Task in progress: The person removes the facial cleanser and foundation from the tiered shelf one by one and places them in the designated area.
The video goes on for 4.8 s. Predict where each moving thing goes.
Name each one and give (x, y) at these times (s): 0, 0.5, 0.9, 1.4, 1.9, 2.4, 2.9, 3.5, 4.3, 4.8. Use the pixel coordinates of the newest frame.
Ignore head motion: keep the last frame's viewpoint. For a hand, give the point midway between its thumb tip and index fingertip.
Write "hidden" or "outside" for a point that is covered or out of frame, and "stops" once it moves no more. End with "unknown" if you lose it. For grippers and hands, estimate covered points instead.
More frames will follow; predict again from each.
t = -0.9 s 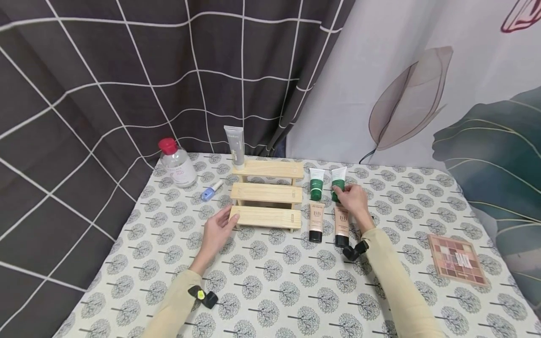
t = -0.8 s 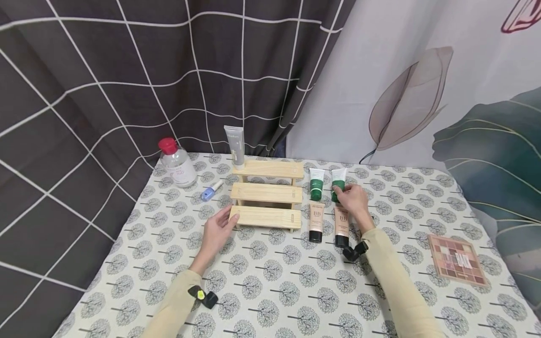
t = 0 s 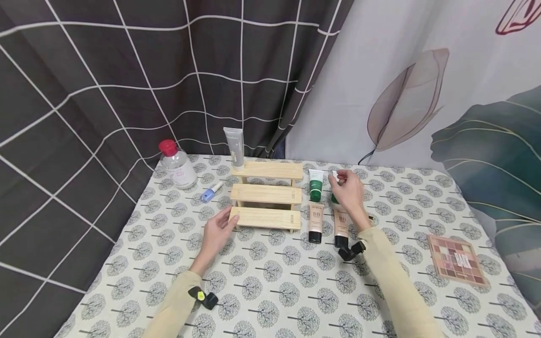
silver-gray cleanser tube: (235, 146) (235, 146) (235, 146) (235, 146) (235, 146) (235, 146) (235, 146) (235, 146) (245, 146) (260, 145)
right hand: (339, 174) (316, 161) (291, 157) (267, 157) (254, 160) (247, 161) (243, 161) (242, 159) (250, 160) (263, 161)

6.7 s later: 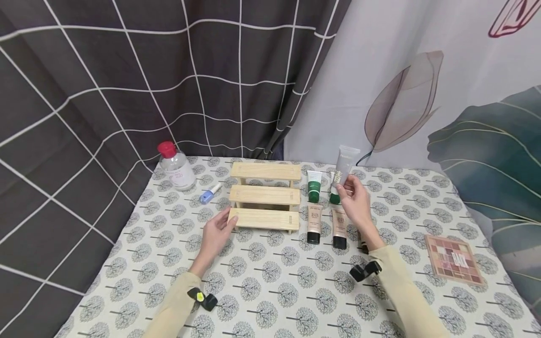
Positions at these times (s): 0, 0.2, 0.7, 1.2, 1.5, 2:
silver-gray cleanser tube: (344, 166) (349, 169) (364, 175) (368, 180) (363, 188) (358, 190)
right hand: (344, 181) (350, 185) (366, 191) (372, 193) (369, 197) (365, 199)

